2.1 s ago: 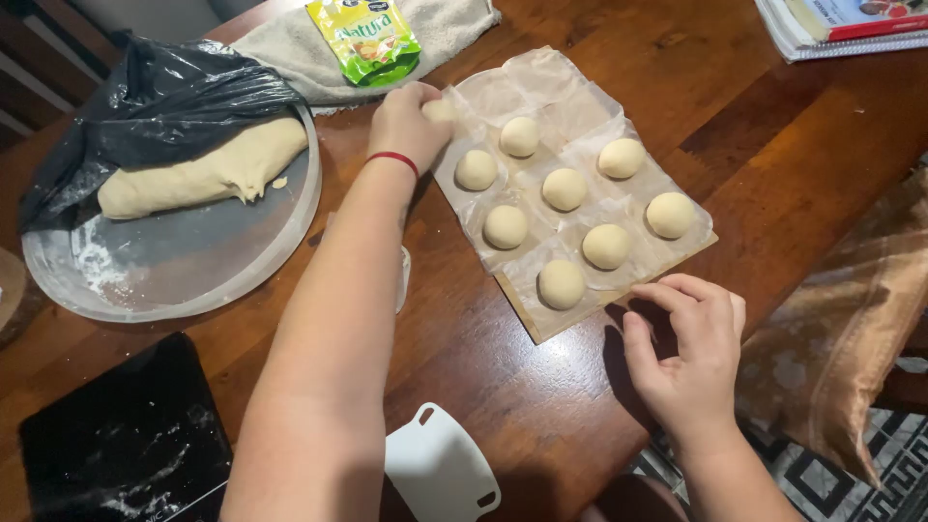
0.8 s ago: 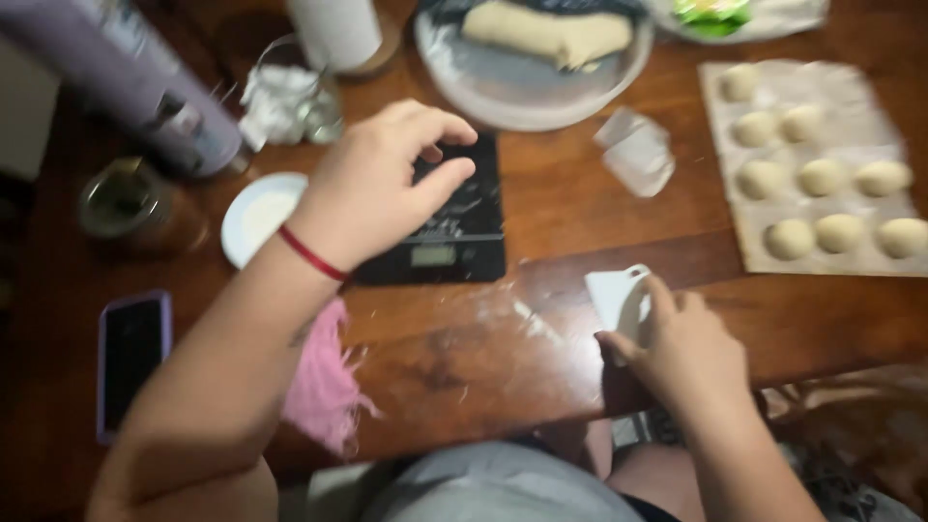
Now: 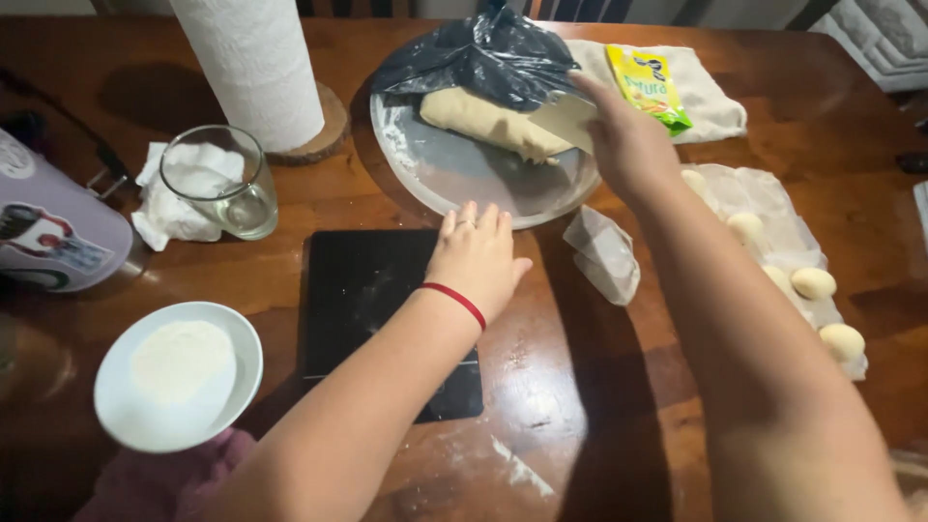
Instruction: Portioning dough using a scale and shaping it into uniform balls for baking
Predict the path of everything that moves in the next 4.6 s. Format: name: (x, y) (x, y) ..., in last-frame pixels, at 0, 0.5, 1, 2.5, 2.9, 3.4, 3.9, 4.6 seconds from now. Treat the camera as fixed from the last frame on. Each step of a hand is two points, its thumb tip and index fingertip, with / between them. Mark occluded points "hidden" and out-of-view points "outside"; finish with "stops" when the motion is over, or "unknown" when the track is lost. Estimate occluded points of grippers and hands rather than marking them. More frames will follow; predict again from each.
white plastic dough scraper: (566, 120) (521, 107) (522, 162) (418, 94) (430, 86) (450, 130) (570, 146) (816, 484)
long strip of dough: hidden hidden (483, 154) (452, 157) (452, 155) (443, 166) (478, 167) (549, 69)
left hand: (530, 262)/(503, 223) (535, 264)/(501, 214) (533, 264)/(502, 214) (514, 239)/(503, 214) (509, 248)/(506, 213) (516, 251)/(502, 232) (502, 185)/(463, 142) (595, 41)/(573, 11)
right hand: (593, 123)/(576, 77) (556, 121)/(519, 81) (531, 171)/(522, 127) (449, 95)/(417, 67) (467, 92)/(433, 58) (474, 128)/(441, 99) (591, 170)/(593, 100) (822, 503)/(873, 457)

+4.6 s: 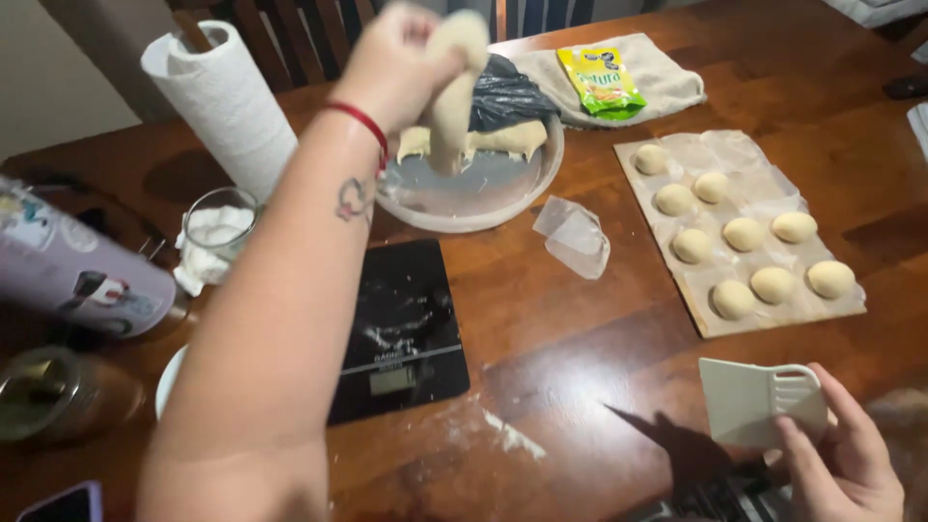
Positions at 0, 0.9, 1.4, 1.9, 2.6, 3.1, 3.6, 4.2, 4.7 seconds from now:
white plastic dough scraper: (760, 403) outside outside outside (440, 520) outside outside (630, 512) (472, 408)
long strip of dough: (455, 87) (544, 429) (539, 460) (558, 449) (538, 441) (531, 454) (517, 460) stops
small dough portion: hidden hidden hidden hidden hidden (430, 496) (399, 314) stops
left hand: (465, 59)/(447, 40) (487, 505)/(493, 456) outside outside outside/(423, 511) outside/(414, 518) (383, 325)/(375, 328) (359, 326)/(356, 316) (401, 354)/(352, 339)
right hand: (775, 423)/(817, 371) outside/(675, 470) outside outside (488, 518)/(450, 483) outside/(473, 494) outside/(605, 504) outside/(686, 463) (520, 419)/(512, 354)

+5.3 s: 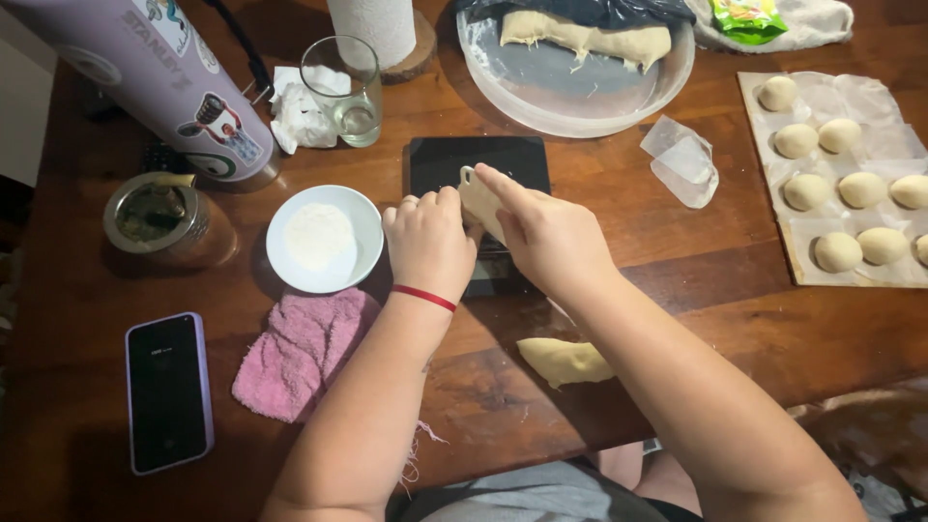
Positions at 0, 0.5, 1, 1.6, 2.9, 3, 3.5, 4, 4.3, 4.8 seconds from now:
white plastic dough scraper: (484, 203) (539, 230) (672, 384) (599, 358) (723, 336) stops
long strip of dough: (568, 361) (568, 361) (585, 363) (620, 353) (639, 359) stops
small dough portion: (496, 199) (496, 199) (496, 199) (496, 199) (496, 199) (496, 199) (536, 209) (539, 343) (490, 399) (545, 381)
folded lump of dough: hidden hidden hidden (547, 358) (452, 201) (454, 180) (485, 168) (495, 186) stops
left hand: (472, 228)/(455, 217) (472, 214)/(461, 215) (544, 365)/(546, 379) (572, 398)/(554, 344) (463, 212)/(446, 188) (464, 187)/(445, 158) (477, 154)/(486, 157) (504, 218)/(500, 202) (456, 285)/(471, 274) (537, 413)/(542, 351)
right hand: (507, 216)/(483, 170) (560, 252)/(552, 189) (694, 405)/(715, 347) (622, 386)/(629, 330) (611, 264)/(604, 241) (556, 236)/(539, 205) (556, 215)/(553, 197) (543, 360)/(544, 356) (504, 406)/(496, 385) (552, 365)/(552, 345)

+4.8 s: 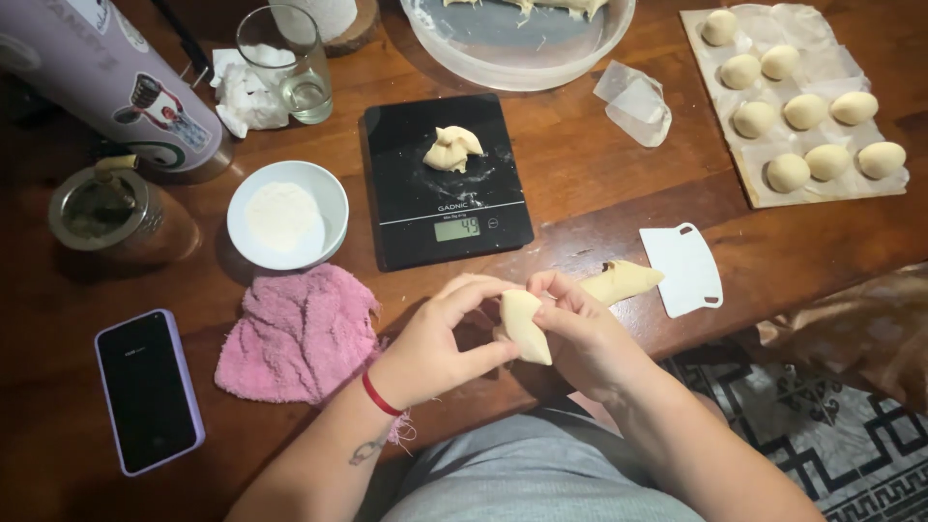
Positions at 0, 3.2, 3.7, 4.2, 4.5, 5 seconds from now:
small dough portion: (525, 325) (536, 302) (527, 322) (519, 341) (488, 339) (511, 302)
right hand: (529, 307)/(528, 290) (550, 347)/(536, 292) (553, 354)/(535, 307) (576, 376)/(555, 335) (519, 353)/(510, 359) (527, 341)/(534, 309)

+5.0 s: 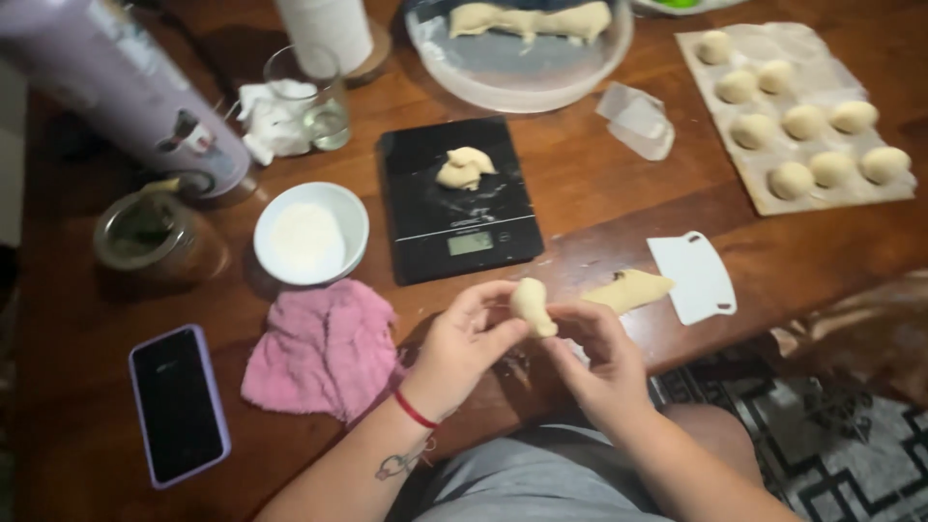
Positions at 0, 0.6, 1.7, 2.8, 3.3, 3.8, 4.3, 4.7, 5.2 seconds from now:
small dough portion: (532, 306) (521, 333) (510, 341) (498, 335) (509, 335) (532, 344) hidden hidden hidden
left hand: (527, 325)/(520, 289) (524, 324)/(538, 312) (509, 309)/(530, 316) (508, 311)/(525, 308) (534, 359)/(506, 250) (500, 381)/(520, 263) (436, 318)/(460, 249) (414, 303)/(446, 245) (352, 296)/(391, 245)
right hand: (548, 343)/(555, 312) (523, 382)/(540, 328) (526, 363)/(537, 333) (519, 352)/(528, 304) (534, 333)/(496, 324) (557, 344)/(529, 319) (497, 369)/(486, 317) (470, 405)/(454, 369) (489, 406)/(470, 365)

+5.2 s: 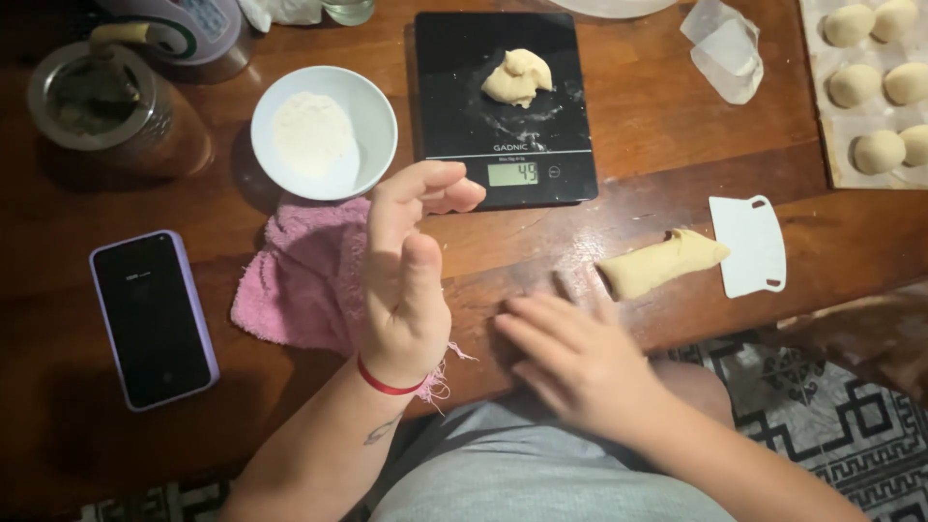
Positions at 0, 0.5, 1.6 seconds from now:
left hand: (416, 245)/(453, 174) (428, 236)/(466, 179) (476, 225)/(505, 191)
right hand: (517, 365)/(504, 321) (538, 307)/(551, 276) (549, 350)/(538, 283)

